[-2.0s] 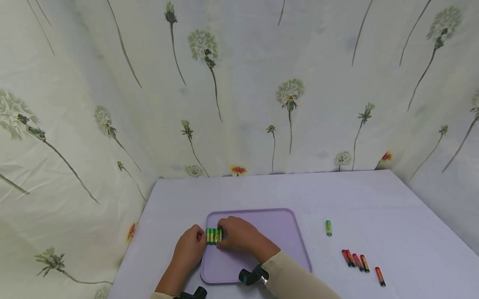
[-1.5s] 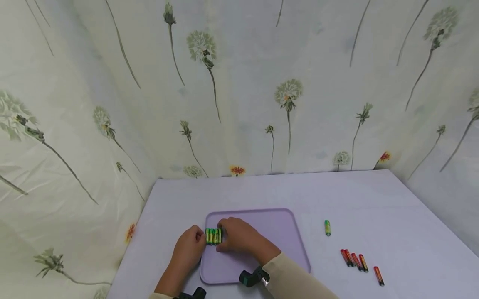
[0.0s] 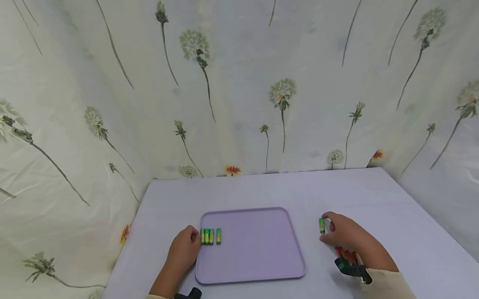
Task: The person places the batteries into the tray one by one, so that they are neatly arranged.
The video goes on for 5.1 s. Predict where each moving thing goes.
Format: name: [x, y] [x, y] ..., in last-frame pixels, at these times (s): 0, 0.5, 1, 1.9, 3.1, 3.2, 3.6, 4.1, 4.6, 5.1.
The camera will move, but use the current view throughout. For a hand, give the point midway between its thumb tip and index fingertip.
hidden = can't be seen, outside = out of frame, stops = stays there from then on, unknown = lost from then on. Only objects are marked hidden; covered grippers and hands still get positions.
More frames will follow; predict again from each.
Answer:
green and yellow battery: [322, 226] [321, 224] [302, 220] [246, 232] [219, 235] stops
right hand: [326, 225] [325, 223] [307, 220] [255, 231] [229, 233] [229, 233] [229, 233] [251, 222] [326, 230] [366, 254]

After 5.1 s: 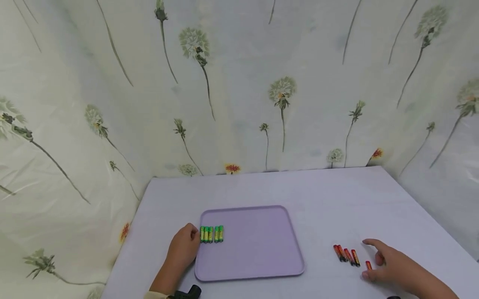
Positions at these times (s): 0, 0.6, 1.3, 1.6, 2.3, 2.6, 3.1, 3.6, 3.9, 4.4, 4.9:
red and black battery: [369, 267] [369, 267] [371, 265] [358, 249] [310, 230] [287, 223] [260, 220] [243, 224] [234, 228] [230, 232] [223, 233]
right hand: [365, 253] [366, 263] [367, 261] [355, 246] [311, 229] [291, 224] [266, 221] [249, 227] [241, 231] [236, 234] [231, 234]

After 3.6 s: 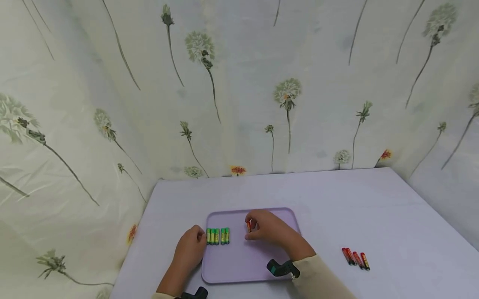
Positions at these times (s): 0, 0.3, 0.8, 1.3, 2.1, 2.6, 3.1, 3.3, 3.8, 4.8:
red and black battery: [249, 226] [240, 230] [236, 234] [229, 235] stops
right hand: [255, 228] [247, 232] [242, 236] [237, 235] [236, 232] [247, 233] [286, 229] [311, 229] [364, 244] [366, 257]

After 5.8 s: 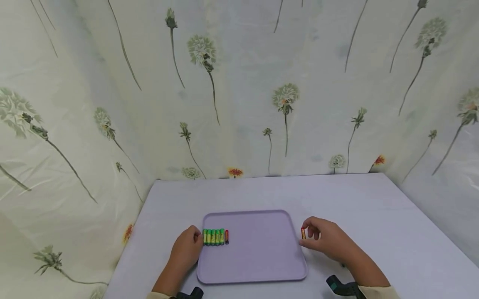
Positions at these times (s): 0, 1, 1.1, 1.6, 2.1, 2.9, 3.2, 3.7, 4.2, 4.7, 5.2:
red and black battery: [303, 233] [245, 231] [241, 231] [235, 235] [232, 236] stops
right hand: [307, 232] [251, 232] [248, 232] [242, 236] [239, 238] [235, 236] [235, 237] [237, 234] [266, 234] [319, 241] [361, 262]

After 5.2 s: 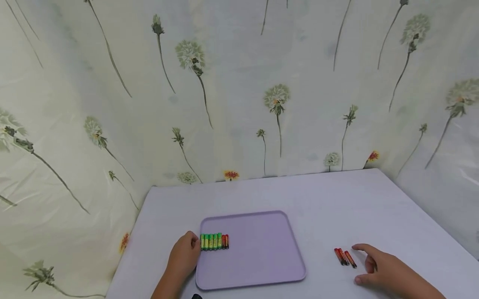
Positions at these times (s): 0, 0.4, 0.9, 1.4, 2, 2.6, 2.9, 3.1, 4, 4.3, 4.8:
red and black battery: [350, 259] [350, 259] [350, 259] [350, 259] [351, 252] [311, 235] [292, 230] [279, 229] [240, 232] [235, 234] [234, 237]
right hand: [358, 259] [355, 261] [354, 256] [351, 256] [351, 250] [313, 234] [294, 229] [283, 229] [247, 232] [242, 234] [240, 238]

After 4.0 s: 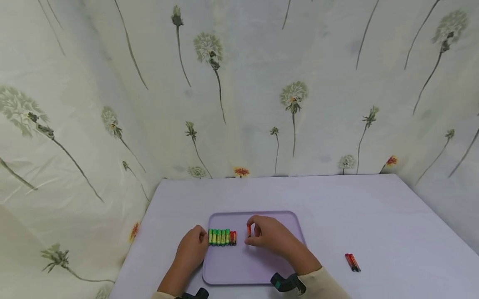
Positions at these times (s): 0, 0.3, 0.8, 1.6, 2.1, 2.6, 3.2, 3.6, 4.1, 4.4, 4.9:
red and black battery: [249, 231] [244, 233] [242, 235] [237, 237] stops
right hand: [255, 231] [251, 233] [248, 237] [244, 236] [243, 237] [243, 237] [259, 227] [286, 226] [331, 236] [351, 246] [349, 255]

